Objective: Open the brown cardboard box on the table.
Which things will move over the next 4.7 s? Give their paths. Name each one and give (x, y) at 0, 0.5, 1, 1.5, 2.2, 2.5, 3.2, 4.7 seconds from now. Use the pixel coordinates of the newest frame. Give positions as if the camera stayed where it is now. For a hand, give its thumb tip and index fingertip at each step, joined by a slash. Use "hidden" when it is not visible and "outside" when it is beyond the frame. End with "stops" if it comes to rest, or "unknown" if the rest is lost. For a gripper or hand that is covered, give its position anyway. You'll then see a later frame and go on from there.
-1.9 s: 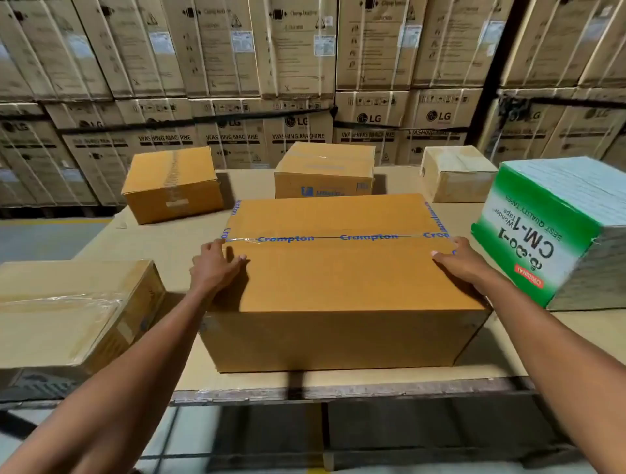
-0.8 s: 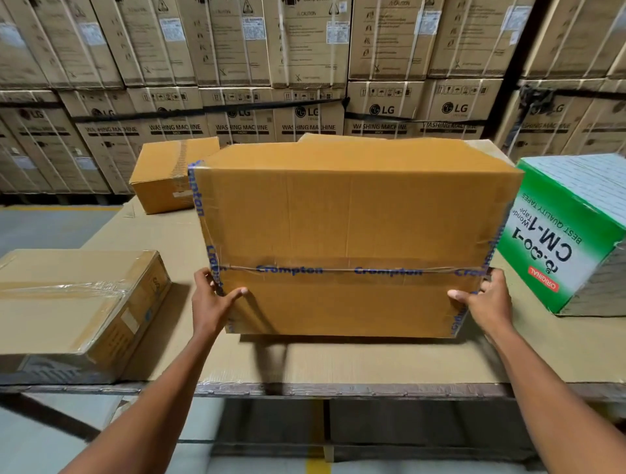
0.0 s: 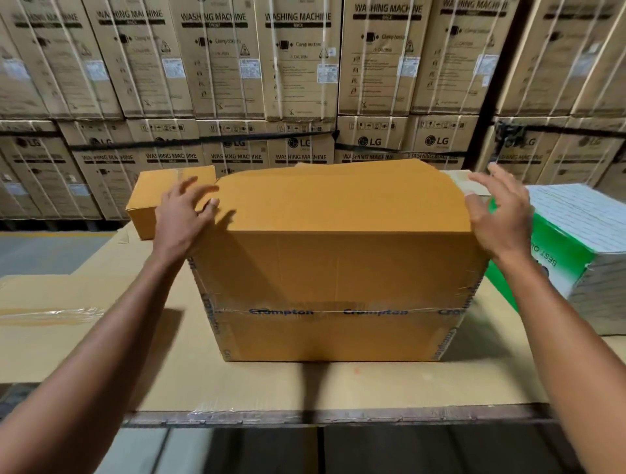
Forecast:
large brown cardboard box with Crompton tape: (335, 262) (336, 260) (341, 224) (346, 232) (339, 304) (335, 301) (338, 311) (342, 330)
left hand: (217, 199)/(215, 188) (226, 206)/(212, 224) (219, 222)/(204, 213) (228, 288)/(196, 263) (215, 328)/(214, 342) (221, 338)/(210, 325) (219, 320)/(193, 306) (210, 343)/(192, 325)
right hand: (470, 192)/(471, 175) (441, 208)/(456, 228) (464, 224)/(463, 222) (455, 275)/(480, 260) (432, 350)/(460, 344) (461, 322)/(473, 309) (461, 311)/(477, 306) (484, 333)/(500, 328)

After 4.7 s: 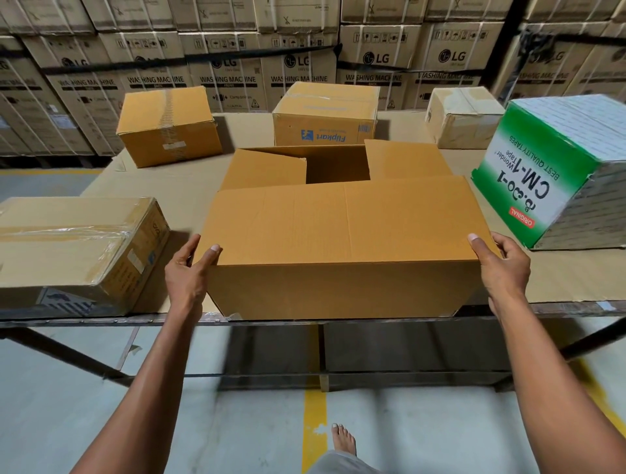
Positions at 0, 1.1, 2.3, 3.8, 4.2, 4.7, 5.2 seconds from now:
large brown cardboard box with Crompton tape: (340, 235) (345, 233) (347, 242) (338, 250) (343, 254) stops
left hand: (217, 246)/(199, 233) (122, 219)/(171, 218) (302, 310)/(307, 282) (235, 235)/(220, 195) (213, 235)/(210, 197) (217, 238)/(211, 200) (219, 231)/(213, 201)
right hand: (475, 235)/(491, 232) (572, 203)/(557, 232) (380, 300)/(383, 264) (342, 288)/(347, 264) (341, 267)/(348, 259) (378, 188)/(400, 151) (454, 229)/(450, 198)

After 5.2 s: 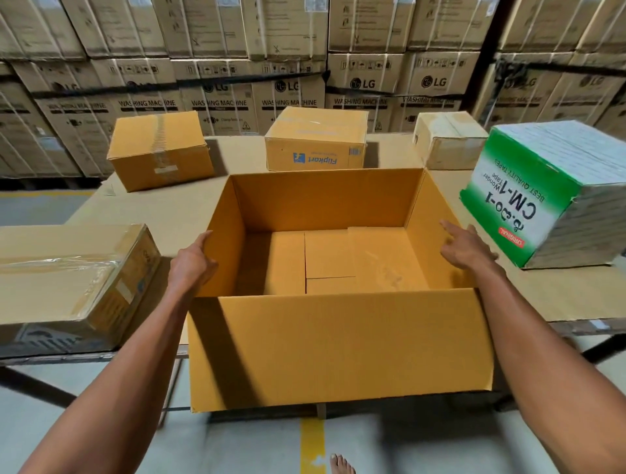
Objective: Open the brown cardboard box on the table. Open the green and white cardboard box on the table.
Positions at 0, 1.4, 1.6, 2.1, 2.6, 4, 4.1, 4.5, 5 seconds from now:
large brown cardboard box with Crompton tape: (335, 279) (322, 267) stops
green and white cardboard box: (546, 192) (546, 192) (546, 192) (546, 192) (546, 192) (599, 187) (600, 183) (599, 159) (596, 182)
left hand: (214, 259)/(208, 229) (350, 284)/(353, 277) (426, 303)/(415, 275) outside outside (605, 169)/(588, 181) (608, 171)/(589, 174) (603, 202)/(563, 186) (595, 231)/(573, 214)
right hand: (449, 253)/(443, 222) (478, 301)/(477, 286) (516, 322)/(516, 305) outside outside outside outside outside outside

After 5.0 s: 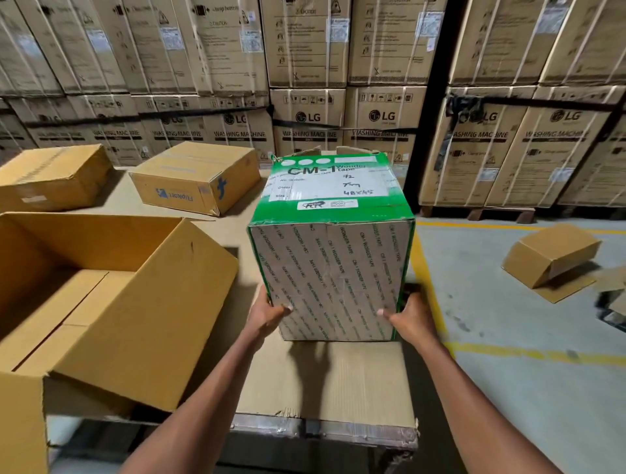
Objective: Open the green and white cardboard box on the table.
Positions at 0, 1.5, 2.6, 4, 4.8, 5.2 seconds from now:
green and white cardboard box: (334, 246) (338, 207) (340, 260) (344, 261) stops
left hand: (297, 308)/(285, 284) (286, 259)/(277, 228) (301, 322)/(284, 339) (273, 262)/(277, 241) (277, 242)/(275, 239) (288, 252)/(277, 238)
right hand: (376, 313)/(398, 302) (389, 264)/(408, 229) (414, 307)/(425, 278) (272, 262)/(300, 269) (393, 244)/(397, 230) (415, 254)/(399, 241)

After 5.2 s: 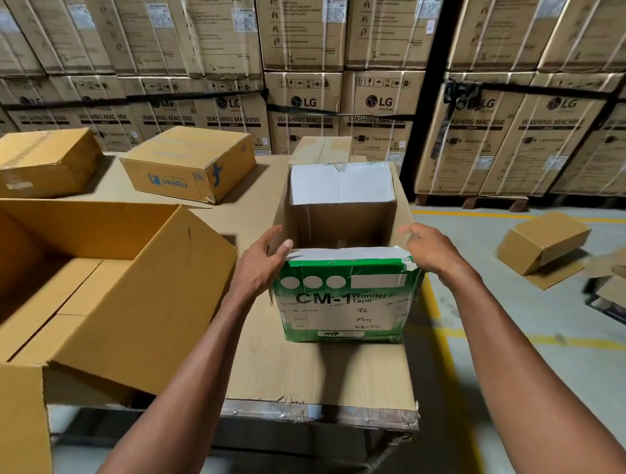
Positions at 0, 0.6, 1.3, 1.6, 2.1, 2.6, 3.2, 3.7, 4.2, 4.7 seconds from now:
green and white cardboard box: (344, 252) (341, 251) (341, 250) (343, 256) (343, 256) (345, 255) (349, 257) (348, 260) (348, 262) (327, 255)
left hand: (291, 240)/(279, 225) (327, 228)/(312, 234) (305, 165)/(305, 195) (317, 290)/(319, 275) (311, 279)/(293, 263) (309, 280)/(286, 276) (304, 280)/(284, 247) (304, 280)/(267, 231) (303, 278)/(270, 229) (299, 247)/(281, 227)
right hand: (419, 241)/(402, 228) (418, 222)/(411, 222) (428, 217)/(407, 231) (415, 218)/(405, 220) (403, 231)/(404, 224) (362, 212)/(369, 211) (323, 226)/(331, 190) (327, 183)/(337, 153) (324, 189)/(334, 167) (362, 232)/(363, 226)

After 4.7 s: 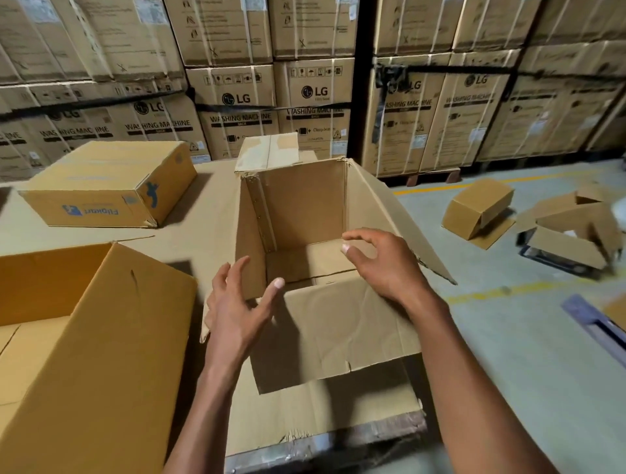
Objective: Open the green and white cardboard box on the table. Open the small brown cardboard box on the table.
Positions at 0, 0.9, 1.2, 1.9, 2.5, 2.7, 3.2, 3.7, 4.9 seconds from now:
left hand: (280, 279)/(251, 254) (451, 264)/(437, 239) (589, 289)/(576, 270) (505, 210)/(500, 209) (423, 158)/(420, 158) (394, 145)/(391, 143) (316, 136)/(312, 132) (282, 151)/(267, 152) (296, 169)/(286, 167)
right hand: (344, 246)/(342, 237) (509, 281)/(517, 253) (582, 293)/(575, 276) (536, 209)/(529, 206) (439, 158)/(437, 157) (402, 144)/(399, 144) (328, 134)/(324, 132) (285, 126)/(277, 126) (294, 144)/(284, 135)

